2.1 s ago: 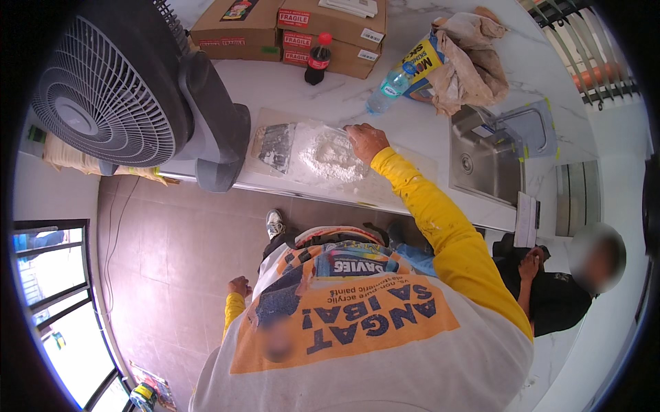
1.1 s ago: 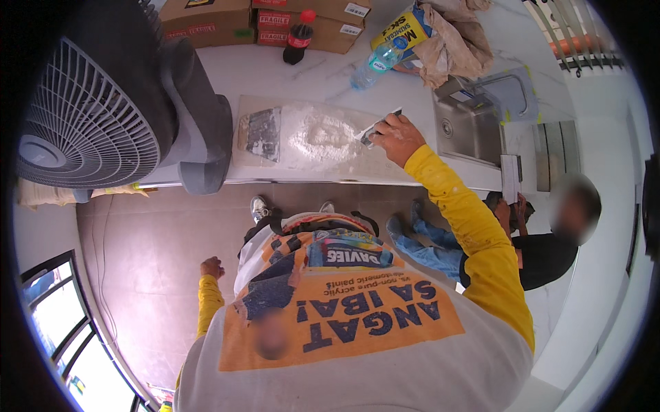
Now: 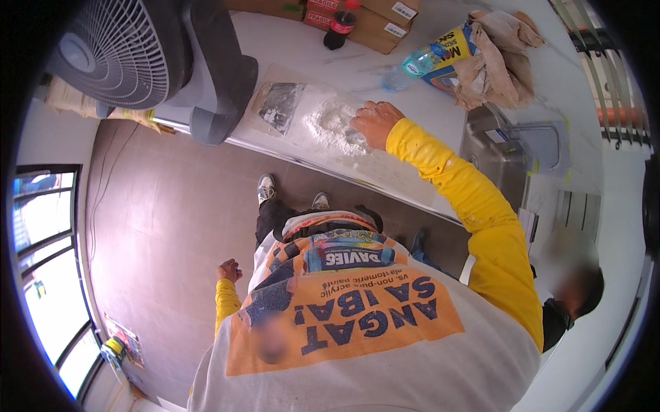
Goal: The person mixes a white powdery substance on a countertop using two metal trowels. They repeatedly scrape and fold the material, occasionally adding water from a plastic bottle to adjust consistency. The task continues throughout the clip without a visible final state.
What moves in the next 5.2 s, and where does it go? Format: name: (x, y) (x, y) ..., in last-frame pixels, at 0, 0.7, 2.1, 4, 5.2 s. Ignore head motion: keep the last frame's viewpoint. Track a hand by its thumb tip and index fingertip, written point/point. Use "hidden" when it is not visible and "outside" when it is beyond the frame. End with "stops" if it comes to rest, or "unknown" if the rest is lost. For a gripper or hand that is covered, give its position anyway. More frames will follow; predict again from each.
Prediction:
metal trowel: (353, 119) (332, 119) (352, 126) (344, 124) (366, 128)
left hand: (237, 266)/(237, 263) (264, 282)/(265, 276) (198, 226)/(199, 221) (193, 212)/(194, 213) (222, 248)/(223, 243)
right hand: (367, 133)/(360, 129) (345, 117)/(340, 110) (362, 137)/(355, 128) (354, 136)/(353, 128) (376, 126)/(374, 121)

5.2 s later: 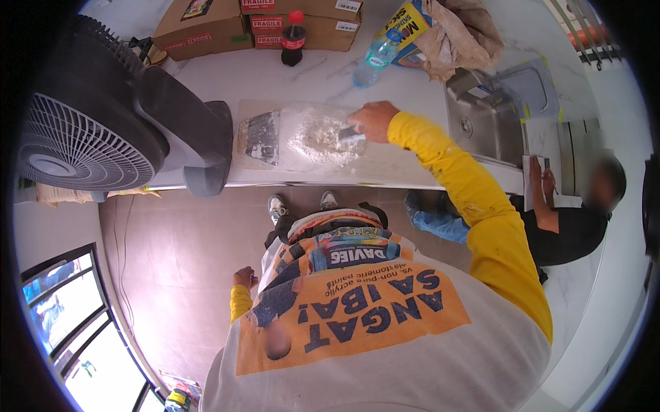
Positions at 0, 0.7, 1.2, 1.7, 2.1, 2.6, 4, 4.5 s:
metal trowel: (351, 134) (344, 136) (330, 133) (332, 130) (351, 139) (351, 135) (329, 134) (349, 123)
left hand: (253, 280)/(253, 275) (253, 277)/(251, 273) (243, 271)/(240, 267) (235, 268)/(235, 265) (231, 265)/(231, 262) (228, 257)/(228, 254) (254, 283)/(253, 282) (265, 286)/(267, 283)
right hand: (359, 129)/(356, 124) (353, 142)/(343, 136) (346, 145)/(331, 141) (352, 140)/(336, 133) (359, 146)/(352, 139) (361, 143)/(359, 134) (339, 135)/(335, 128) (352, 121)/(345, 114)

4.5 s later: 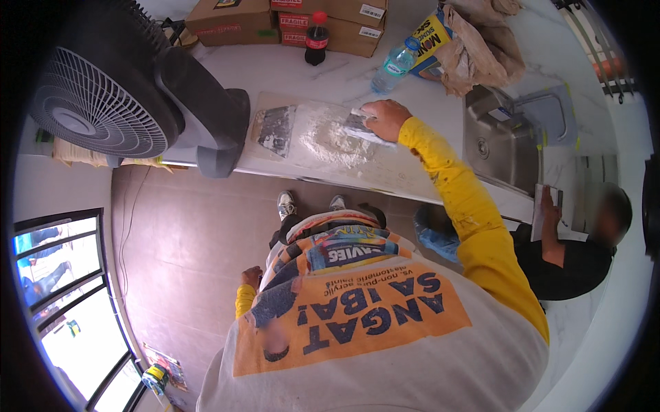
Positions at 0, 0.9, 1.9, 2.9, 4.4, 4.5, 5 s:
metal trowel: (362, 126) (356, 129) (355, 141) (383, 158) (359, 133) stops
clear plastic water bottle: (396, 66) (396, 66) (396, 66) (396, 62) (299, 156) stops
left hand: (260, 277)/(263, 274) (246, 265)/(244, 262) (276, 89)/(276, 79) (402, 78)/(385, 47) (300, 172)/(288, 138) stops
right hand: (364, 125)/(358, 117) (372, 139)/(358, 133) (364, 158)/(356, 142) (393, 170)/(390, 157) (367, 142)/(363, 130) stops

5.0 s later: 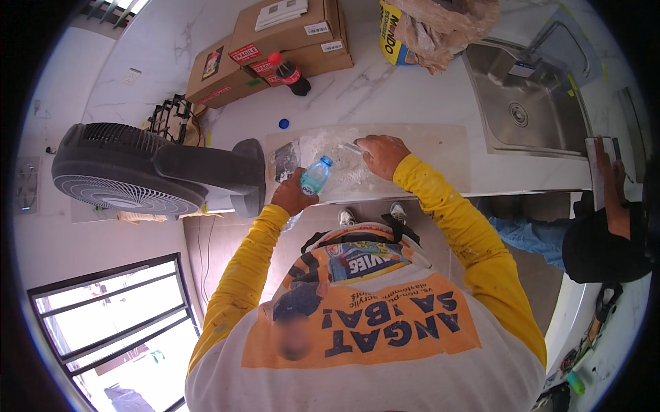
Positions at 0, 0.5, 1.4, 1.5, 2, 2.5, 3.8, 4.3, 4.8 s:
metal trowel: (355, 148) (355, 147) (363, 134) (362, 134) (362, 136) (364, 139) (362, 142) (377, 151) (384, 162)
clear plastic water bottle: (309, 184) (310, 184) (310, 185) (310, 185) (309, 184) (310, 186) (315, 179) (270, 107) (309, 83)
left hand: (316, 199)/(303, 171) (315, 197)/(303, 170) (316, 198)/(304, 173) (315, 198)/(304, 173) (314, 198)/(303, 173) (316, 199)/(305, 174) (319, 195)/(307, 167) (298, 116)/(271, 95) (332, 90)/(309, 69)
right hand: (366, 154)/(360, 144) (367, 153)/(360, 143) (376, 140)/(371, 127) (375, 141)/(371, 128) (375, 142)/(371, 130) (376, 145)/(372, 133) (374, 148)/(371, 136) (388, 157)/(385, 143) (388, 167)/(380, 157)

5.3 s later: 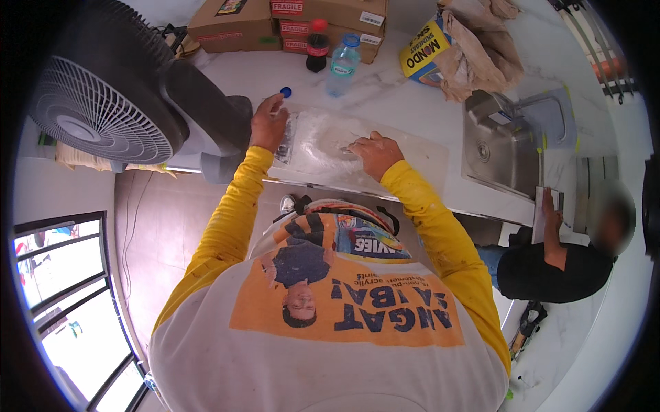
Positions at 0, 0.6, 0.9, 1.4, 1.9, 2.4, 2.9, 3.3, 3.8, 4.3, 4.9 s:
metal trowel: (351, 149) (372, 136) (371, 150) (366, 156) (364, 178) (348, 146) (369, 155) (392, 181) (354, 147) (367, 153) (357, 146)
metal trowel: (287, 139) (277, 129) (279, 130) (294, 158) (336, 145) (334, 157) (347, 169) (341, 155) (321, 169) (335, 166) (324, 159)
left hand: (288, 110)/(282, 95) (291, 144)/(262, 125) (286, 142)/(254, 121) (279, 163)/(275, 156) (322, 160)/(320, 146) (318, 154)/(320, 160) (329, 162)/(337, 161) (321, 151)/(326, 151) (312, 184)/(306, 160) (322, 158)/(331, 163) (317, 147)/(318, 147)
right hand: (368, 154)/(356, 148) (382, 143)/(371, 135) (386, 158)/(377, 147) (376, 160)/(377, 148) (375, 164)/(368, 153) (364, 155)/(357, 142) (379, 151)/(371, 151) (400, 166)/(391, 164) (366, 150)/(362, 137) (378, 151)/(374, 153) (372, 155)/(366, 144)

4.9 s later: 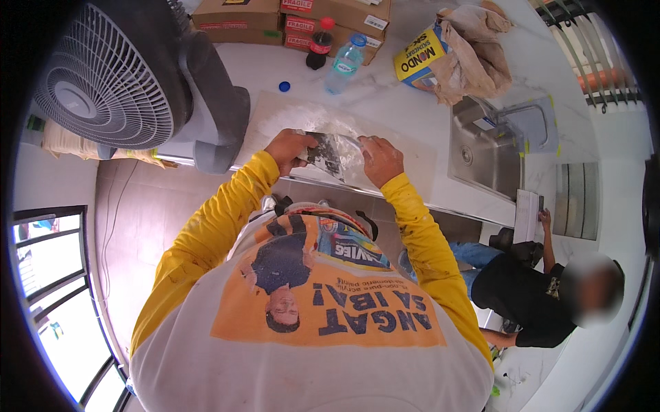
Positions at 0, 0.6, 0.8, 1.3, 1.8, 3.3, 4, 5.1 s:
metal trowel: (353, 143) (376, 156) (371, 143) (372, 129) (356, 117) (384, 121) (331, 123) (368, 139)
metal trowel: (324, 152) (280, 170) (279, 167) (281, 172) (281, 182) (276, 146) (261, 169) (254, 173)
left hand: (314, 142)/(314, 142) (269, 168)/(271, 160) (267, 164)/(270, 159) (272, 177)/(275, 162) (271, 181)/(272, 177) (258, 157)/(262, 147) (245, 183)/(248, 181) (240, 177)/(245, 167)
right hand: (367, 153)/(361, 142) (385, 153)/(387, 156) (377, 141)/(379, 144) (378, 121)/(380, 115) (364, 113)/(367, 104) (397, 118)/(398, 105) (348, 125)/(342, 114) (382, 150)/(383, 147)

